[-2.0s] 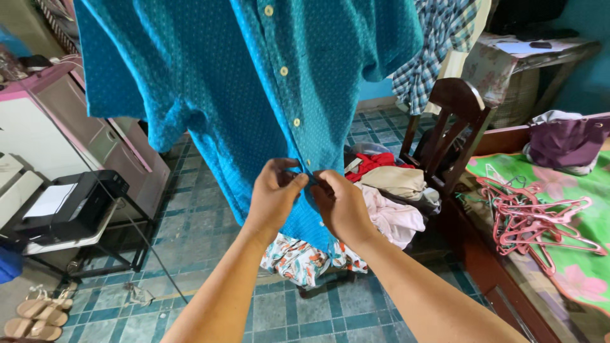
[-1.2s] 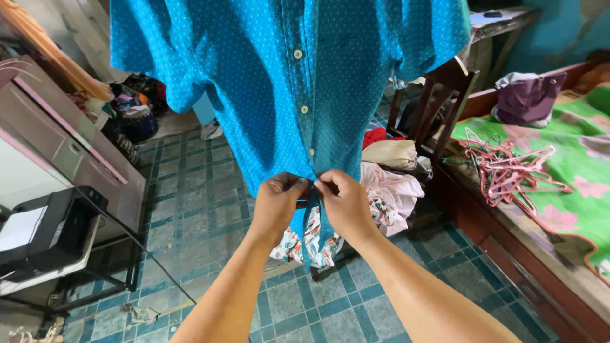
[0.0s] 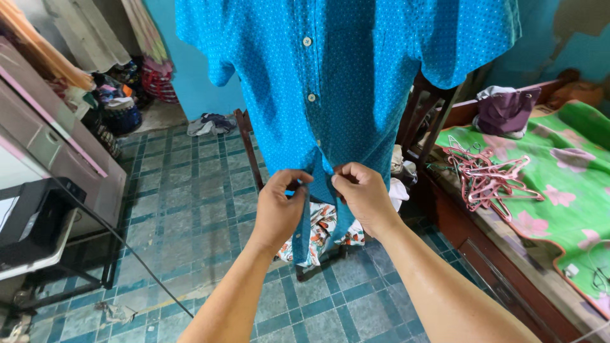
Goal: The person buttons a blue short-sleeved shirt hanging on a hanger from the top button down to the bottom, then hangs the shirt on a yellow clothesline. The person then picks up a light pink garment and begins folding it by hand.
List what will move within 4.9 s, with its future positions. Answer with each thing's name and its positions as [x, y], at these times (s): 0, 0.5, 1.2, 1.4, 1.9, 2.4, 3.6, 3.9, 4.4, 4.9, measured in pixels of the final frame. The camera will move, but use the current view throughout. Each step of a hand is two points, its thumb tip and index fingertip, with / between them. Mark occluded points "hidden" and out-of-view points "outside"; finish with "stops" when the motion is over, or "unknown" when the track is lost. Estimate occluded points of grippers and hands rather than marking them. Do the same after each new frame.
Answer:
blue short-sleeved shirt: [324, 76] [311, 78] [298, 89] [297, 85] [294, 75] [307, 65] [325, 67] [316, 75] [295, 81] [294, 84]
left hand: [304, 186]/[307, 177] [337, 179]/[337, 173] [337, 169]/[334, 164] [333, 170]/[331, 167] [289, 175]/[285, 169] [270, 170]/[267, 168] [317, 178]/[308, 163] [323, 173]/[309, 160] [331, 173]/[317, 163] [325, 201]/[318, 193]
right hand: [333, 177]/[331, 178] [354, 174]/[360, 175] [349, 164]/[350, 164] [342, 165]/[341, 166] [296, 174]/[300, 174] [277, 186]/[279, 180] [335, 183]/[333, 180] [330, 171]/[332, 178] [343, 176]/[340, 168] [324, 186]/[325, 190]

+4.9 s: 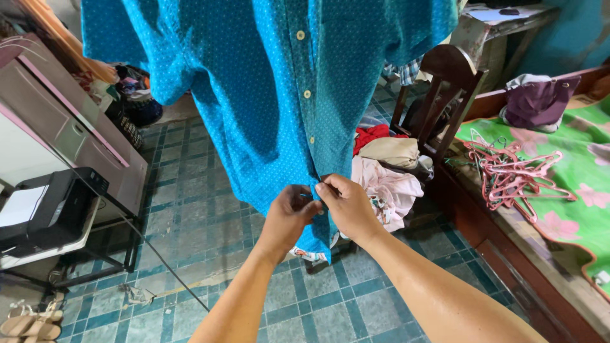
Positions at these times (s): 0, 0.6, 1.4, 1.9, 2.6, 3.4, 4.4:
blue short-sleeved shirt: [286, 76] [300, 94] [317, 94] [314, 98] [295, 108] [293, 75] [313, 68]
left hand: [318, 202]/[312, 192] [286, 199]/[285, 196] [305, 203]/[310, 197] [333, 205]/[329, 197] [329, 201]/[329, 193] [287, 188]/[288, 189] [282, 169]/[266, 150]
right hand: [317, 186]/[319, 190] [300, 193]/[307, 199] [314, 208]/[323, 207] [346, 205]/[346, 202] [341, 203]/[345, 201] [293, 197]/[296, 190] [290, 176]/[297, 178]

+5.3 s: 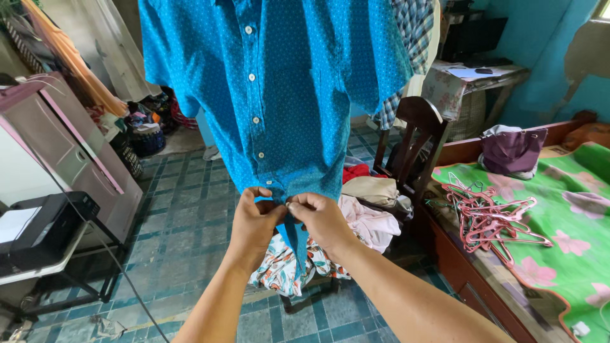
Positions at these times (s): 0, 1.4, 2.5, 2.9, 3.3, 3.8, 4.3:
blue short-sleeved shirt: [276, 95] [264, 96] [269, 66] [276, 65] [281, 70] [283, 69] [288, 89]
left hand: [284, 206]/[269, 193] [260, 95]/[261, 72] outside outside outside outside [195, 27]/[185, 8]
right hand: [291, 204]/[287, 210] [281, 95]/[286, 70] outside outside outside outside outside

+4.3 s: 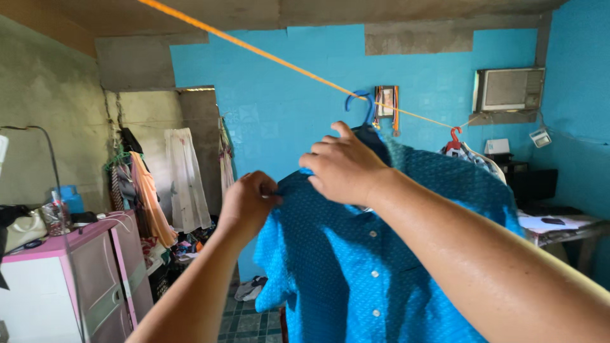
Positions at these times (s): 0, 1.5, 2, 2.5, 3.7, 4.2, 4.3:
blue short-sleeved shirt: [372, 272] [365, 259] [393, 260] [420, 247] [450, 201] [459, 199] [457, 194]
blue plastic hanger: [364, 126] [367, 136] [362, 139] [372, 136] [419, 138] [427, 142] [432, 141]
left hand: [278, 202]/[272, 187] [304, 186]/[295, 149] [329, 165]/[324, 136] [369, 168]/[350, 131] [416, 166]/[407, 139] [420, 167]/[416, 144] [425, 166]/[420, 144]
right hand: [315, 181]/[308, 168] [376, 173]/[395, 154] [394, 169]/[392, 140] [407, 166]/[380, 137] [431, 160]/[419, 140] [441, 159]/[426, 146] [446, 159]/[432, 145]

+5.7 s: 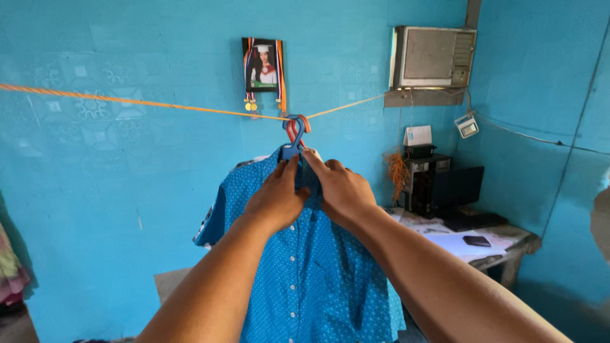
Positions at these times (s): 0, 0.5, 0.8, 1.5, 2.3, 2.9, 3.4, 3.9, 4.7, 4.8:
blue short-sleeved shirt: [300, 267] [323, 261] [330, 262] outside stops
blue plastic hanger: [293, 150] [310, 151] [313, 148] [303, 182] stops
left hand: [307, 190]/[292, 154] [314, 189]/[298, 157] [311, 193]/[298, 155] [305, 262]/[300, 191] outside outside outside outside outside outside
right hand: [331, 192]/[310, 150] [341, 183]/[320, 147] [337, 191]/[321, 148] [376, 250]/[341, 199] outside outside outside outside outside outside

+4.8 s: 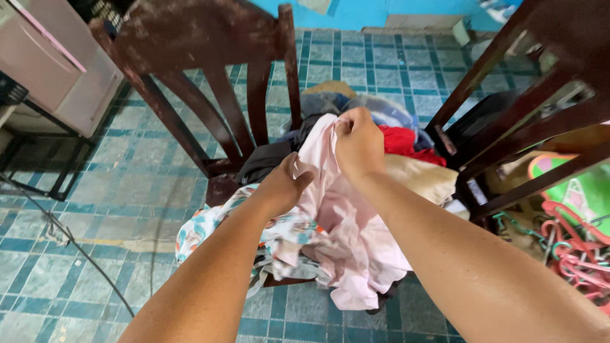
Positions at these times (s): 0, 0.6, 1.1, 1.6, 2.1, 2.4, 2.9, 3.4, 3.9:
light pink garment: [348, 219] [359, 173] [391, 194] [384, 150] [451, 178] [427, 117] [492, 157] [314, 171] [186, 261]
left hand: [310, 174]/[292, 152] [303, 83]/[308, 89] outside outside outside outside outside outside outside/[273, 13]
right hand: [340, 119]/[345, 120] [413, 6]/[415, 7] outside outside outside outside outside outside outside

